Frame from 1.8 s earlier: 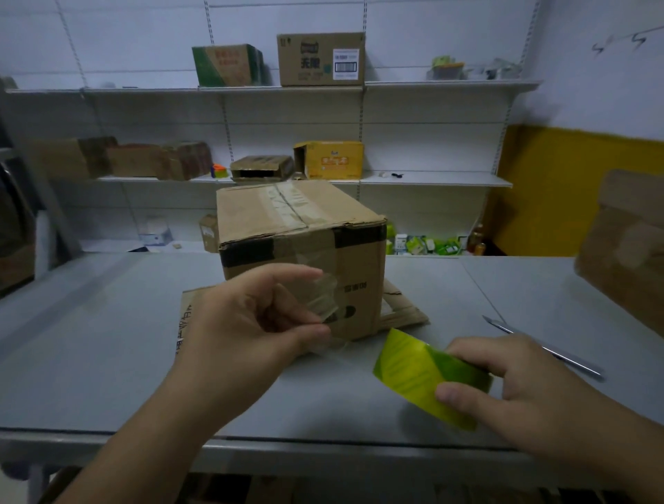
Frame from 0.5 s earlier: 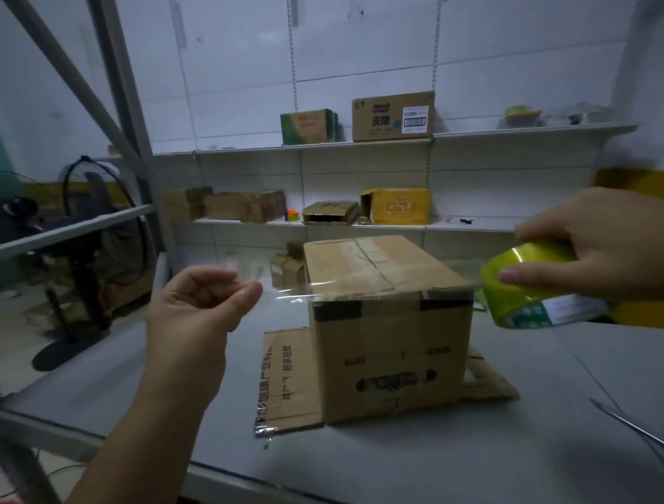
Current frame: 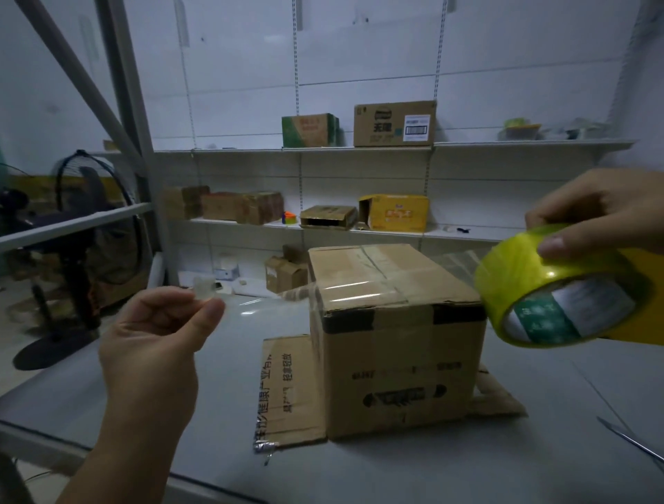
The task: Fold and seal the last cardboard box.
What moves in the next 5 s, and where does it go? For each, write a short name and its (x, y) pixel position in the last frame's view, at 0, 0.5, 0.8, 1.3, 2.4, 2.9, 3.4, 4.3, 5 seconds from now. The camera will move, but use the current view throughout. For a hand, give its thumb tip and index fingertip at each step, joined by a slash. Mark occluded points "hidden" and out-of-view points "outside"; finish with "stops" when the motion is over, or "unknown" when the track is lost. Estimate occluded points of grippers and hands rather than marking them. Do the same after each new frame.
brown cardboard box with black print: (394, 338) (394, 338) (394, 338) (394, 338) (394, 338) (394, 338) (394, 338) (366, 330) (368, 334)
yellow-green roll of clear tape: (560, 288) (557, 287) (531, 293) (518, 313) (521, 315) (524, 317) (519, 331) (550, 361) (540, 399)
left hand: (224, 303)/(200, 294) (226, 316)/(206, 307) (254, 322)/(241, 314) (322, 334)/(323, 336) (338, 282)/(334, 304) (341, 286)/(316, 281) (395, 303)/(394, 272) (467, 309)/(426, 295) (434, 313)/(421, 301)
right hand: (580, 239)/(558, 260) (505, 289)/(518, 285) (465, 295)/(474, 265) (459, 307)/(439, 291) (456, 304)/(441, 289) (457, 304)/(446, 294) (456, 292)/(446, 282) (490, 327)/(525, 350) (509, 372)/(534, 394)

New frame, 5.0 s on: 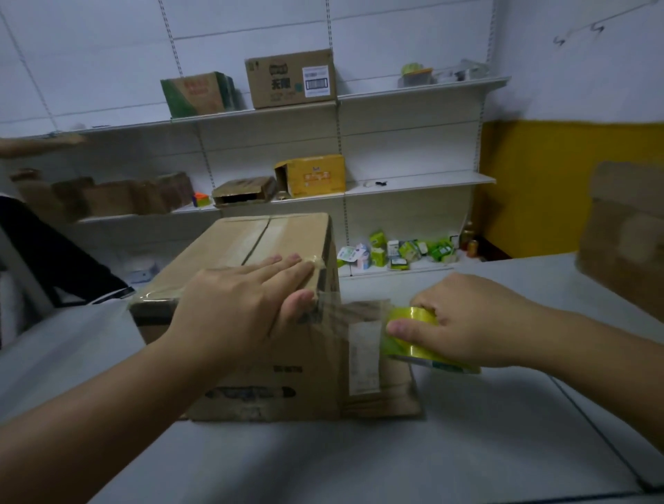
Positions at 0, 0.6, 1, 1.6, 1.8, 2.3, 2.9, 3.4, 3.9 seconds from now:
brown cardboard box with black print: (254, 317) (253, 319) (255, 318) (257, 318) (257, 318) (257, 318) (271, 320) (344, 302) (315, 308)
yellow-green roll of clear tape: (427, 340) (431, 360) (415, 365) (406, 380) (409, 379) (408, 387) (372, 466) (348, 468) (356, 456)
silver utility knife: (563, 364) (563, 364) (563, 364) (563, 364) (563, 364) (513, 301) (247, 230) (312, 196) (332, 275)
left hand: (312, 278)/(310, 267) (318, 285)/(321, 249) (327, 300)/(327, 265) (417, 432)/(320, 338) (424, 398)/(336, 341) (425, 408)/(339, 344) outside/(315, 384) (327, 470)/(299, 386) (367, 401)/(343, 375)
right hand: (392, 324)/(427, 334) (385, 332)/(428, 363) (377, 331)/(421, 357) (396, 364)/(414, 374) (397, 368)/(409, 377) (520, 307)/(535, 325) (248, 230)/(254, 239) (322, 203)/(331, 211) (349, 278)/(355, 298)

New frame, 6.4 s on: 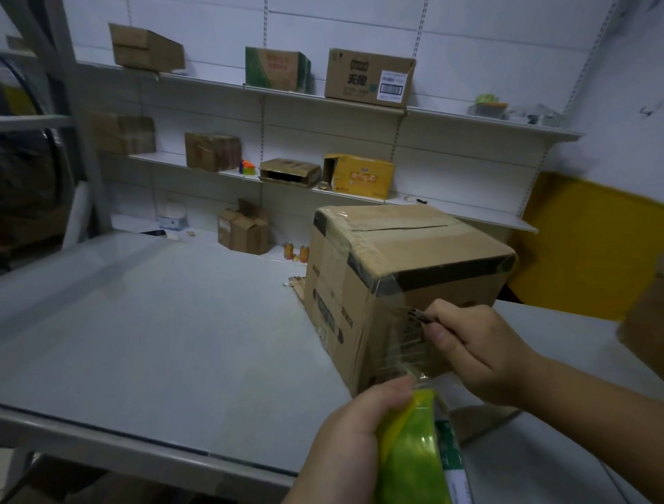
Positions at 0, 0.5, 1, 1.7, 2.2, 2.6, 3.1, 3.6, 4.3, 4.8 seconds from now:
brown cardboard box with black print: (399, 293) (399, 293) (399, 293) (399, 293) (399, 293) (425, 293) (429, 289) (438, 292) (430, 294) (431, 290)
yellow-green roll of clear tape: hidden hidden (308, 378) (276, 382) (345, 438) stops
silver utility knife: (423, 317) (387, 345) (479, 236) (402, 287) (469, 260) (483, 246) (486, 254) (519, 251) (493, 367) (497, 382)
right hand: (423, 324)/(419, 336) (391, 352)/(399, 358) (434, 248)/(432, 266) (369, 289)/(383, 235) (425, 265)/(425, 225) (451, 241)/(436, 240) (450, 246)/(438, 236) (473, 249)/(465, 244) (486, 377)/(464, 361) (493, 411)/(468, 379)

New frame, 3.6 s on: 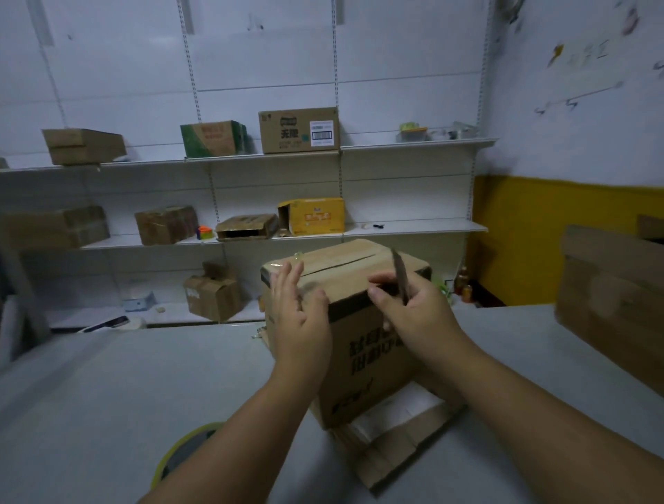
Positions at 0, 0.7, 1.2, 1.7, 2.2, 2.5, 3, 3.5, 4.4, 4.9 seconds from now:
brown cardboard box with black print: (350, 330) (349, 333) (347, 330) (347, 330) (352, 328) (336, 324) (346, 320) (352, 241) (386, 240) (388, 324)
silver utility knife: (400, 279) (419, 382) (427, 396) (440, 409) (483, 432) (492, 446) stops
left hand: (318, 288)/(306, 254) (309, 283)/(304, 262) (308, 284)/(303, 265) (300, 286)/(298, 268) (309, 281)/(291, 259) (276, 279)/(273, 266) (298, 283)/(299, 287) (299, 312)/(239, 215) (348, 316)/(291, 250) (334, 310)/(318, 286)
right hand: (374, 282)/(367, 278) (425, 397)/(404, 386) (441, 430)/(410, 404) (450, 417)/(416, 395) (492, 439)/(473, 425) (475, 392)/(465, 382) (391, 260)/(389, 268) (450, 223)/(426, 234) (469, 264)/(451, 269) (422, 339)/(427, 321)

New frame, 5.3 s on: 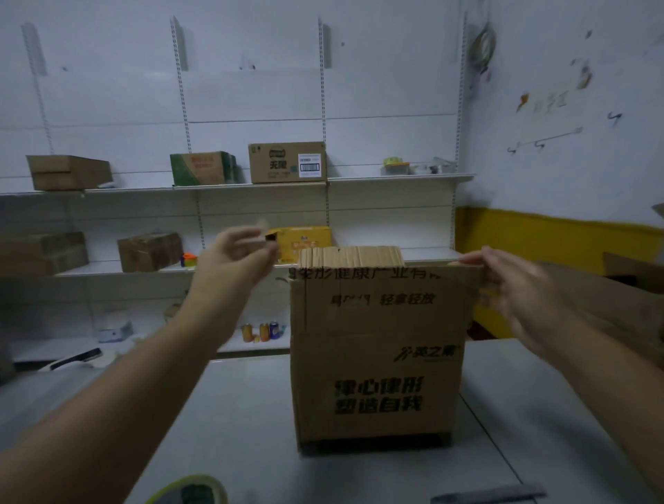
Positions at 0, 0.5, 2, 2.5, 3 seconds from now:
brown cardboard box with black print: (376, 358) (369, 360) (388, 355) (524, 361) (536, 364)
left hand: (272, 257)/(268, 235) (336, 403)/(350, 312) (342, 310)/(320, 324) (463, 320)/(436, 317) (469, 352)/(449, 336)
right hand: (475, 255)/(451, 267) (423, 390)/(405, 363) (453, 313)/(441, 330) (598, 314)/(584, 312) (566, 301)/(560, 300)

